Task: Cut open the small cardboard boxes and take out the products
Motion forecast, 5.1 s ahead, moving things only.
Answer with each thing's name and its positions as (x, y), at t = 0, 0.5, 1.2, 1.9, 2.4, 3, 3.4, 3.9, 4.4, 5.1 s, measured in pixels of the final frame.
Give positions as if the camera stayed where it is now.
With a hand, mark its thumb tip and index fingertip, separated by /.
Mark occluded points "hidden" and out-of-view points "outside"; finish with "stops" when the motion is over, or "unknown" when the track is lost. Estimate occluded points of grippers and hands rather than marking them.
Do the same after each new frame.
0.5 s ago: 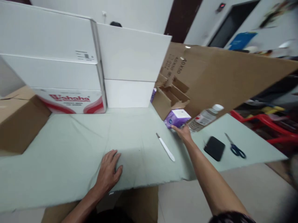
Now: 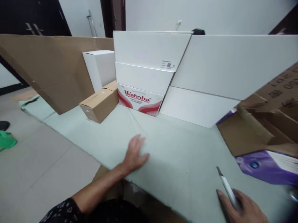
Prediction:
small brown cardboard box: (99, 105) (100, 105) (168, 154) (171, 156) (172, 157) (169, 159) (171, 158) stops
white utility knife: (227, 187) (223, 185) (225, 184) (248, 183) hidden (116, 125) (123, 124) (137, 127) (141, 126) (126, 120)
left hand: (146, 154)/(144, 138) (95, 109)/(83, 100) (145, 159)/(149, 130) (151, 149)/(153, 127) (149, 151)/(153, 134) (151, 158)/(152, 130) (151, 156)/(152, 129) (150, 156)/(151, 130) (150, 155)/(152, 131) (149, 154)/(152, 132)
right hand: (220, 191)/(227, 190) (220, 192)/(226, 188) (225, 197)/(225, 191) (242, 189)/(235, 186) (199, 162)/(194, 162) (170, 146)/(170, 148) (166, 142)/(167, 145) (166, 142)/(166, 145) (168, 141)/(169, 145) (180, 149)/(182, 152)

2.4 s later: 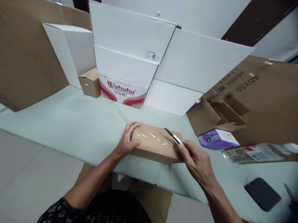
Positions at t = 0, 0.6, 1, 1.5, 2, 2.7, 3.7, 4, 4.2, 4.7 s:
small brown cardboard box: (156, 143) (156, 145) (158, 145) (158, 145) (158, 146) (158, 146) (156, 144) (153, 144) (151, 144) (150, 141)
white utility knife: (175, 138) (152, 133) (149, 131) (148, 130) (148, 130) (159, 135) (166, 139) (180, 144) (189, 146) (211, 154)
left hand: (138, 141)/(140, 125) (142, 147)/(140, 121) (141, 145)/(139, 120) (140, 146)/(139, 121) (140, 144)/(139, 122) (140, 144)/(140, 123) (139, 143)/(138, 125) (138, 142)/(137, 124) (138, 142)/(136, 124) (136, 141)/(134, 123)
right hand: (179, 143)/(175, 144) (157, 134)/(157, 136) (153, 131)/(153, 133) (154, 131)/(153, 133) (155, 129)/(155, 133) (164, 135)/(165, 137) (181, 140)/(175, 143) (193, 145)/(189, 148) (200, 147)/(200, 152) (216, 158)/(212, 157)

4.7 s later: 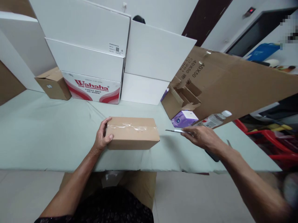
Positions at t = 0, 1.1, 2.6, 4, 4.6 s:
small brown cardboard box: (132, 133) (133, 137) (136, 133) (133, 137) (124, 137)
purple tissue pack: hidden (137, 131) (137, 131) (140, 122) (141, 134)
white utility knife: (177, 131) hidden (168, 147) stops
left hand: (113, 135)/(111, 119) (112, 143)/(110, 145) (114, 131)/(116, 125) (112, 134)/(112, 124) (101, 142)/(103, 130)
right hand: (180, 133)/(179, 133) (156, 152)/(149, 148) (165, 132)/(162, 127) (146, 122)/(145, 108) (157, 122)/(147, 113)

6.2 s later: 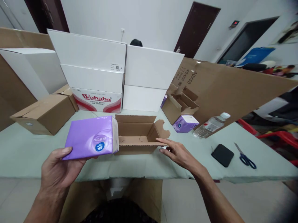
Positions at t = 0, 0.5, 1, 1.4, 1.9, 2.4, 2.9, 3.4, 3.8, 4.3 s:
small brown cardboard box: (179, 106) (179, 106) (179, 106) (179, 106) (176, 100) hidden hidden hidden hidden hidden
small brown cardboard box: (139, 136) (155, 130) (226, 150) (209, 139) (194, 125) (181, 111) (179, 108) stops
purple tissue pack: (185, 124) (185, 124) (185, 124) (185, 124) (174, 111) (167, 102) (164, 101) stops
purple tissue pack: (91, 138) (93, 136) (113, 139) (122, 143) (126, 144) (129, 144) (133, 144) (138, 141) (141, 144) (149, 161)
left hand: (75, 146)/(77, 125) (79, 142)/(79, 124) (102, 143)/(102, 128) (112, 145)/(112, 132) (118, 144)/(118, 133) (120, 145)/(122, 137) (124, 144)/(124, 134) (128, 135)/(131, 138) (133, 140)/(134, 137) (148, 159)/(140, 137)
right hand: (161, 148)/(155, 140) (175, 144)/(172, 144) (238, 174)/(238, 176) (215, 154)/(213, 154) (197, 133)/(196, 135) (183, 119)/(184, 115) (158, 140)/(158, 129) (141, 151)/(148, 125) (152, 153)/(153, 129) (156, 167)/(150, 140)

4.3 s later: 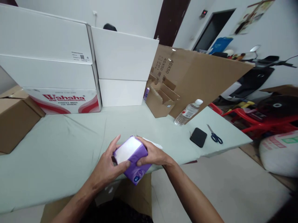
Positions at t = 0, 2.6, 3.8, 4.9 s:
small brown cardboard box: (15, 123) (15, 123) (110, 138) (117, 137)
purple tissue pack: (132, 159) (161, 112) stops
white utility knife: (155, 144) (155, 144) (147, 139) (135, 120)
left hand: (128, 159)/(120, 136) (2, 143)/outside (86, 149)/(83, 124) (94, 145)/(93, 125)
right hand: (137, 166)/(131, 137) (153, 135)/(154, 134) (150, 141)/(150, 139) (136, 126)/(136, 125)

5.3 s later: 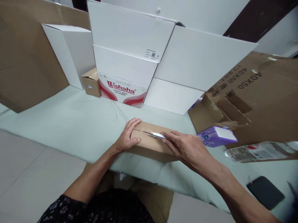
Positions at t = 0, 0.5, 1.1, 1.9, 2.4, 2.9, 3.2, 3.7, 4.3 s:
white utility knife: (156, 134) (151, 132) (157, 134) (178, 147) (188, 154) (193, 160) (193, 160) hidden hidden
left hand: (140, 140)/(142, 121) (140, 141)/(140, 119) (139, 140)/(141, 121) (136, 139)/(140, 122) (139, 140)/(138, 120) (133, 143)/(130, 136) (133, 144)/(132, 143) (133, 147)/(129, 147) (132, 148)/(129, 148)
right hand: (163, 138)/(160, 138) (162, 135)/(161, 136) (170, 134)/(166, 138) unknown

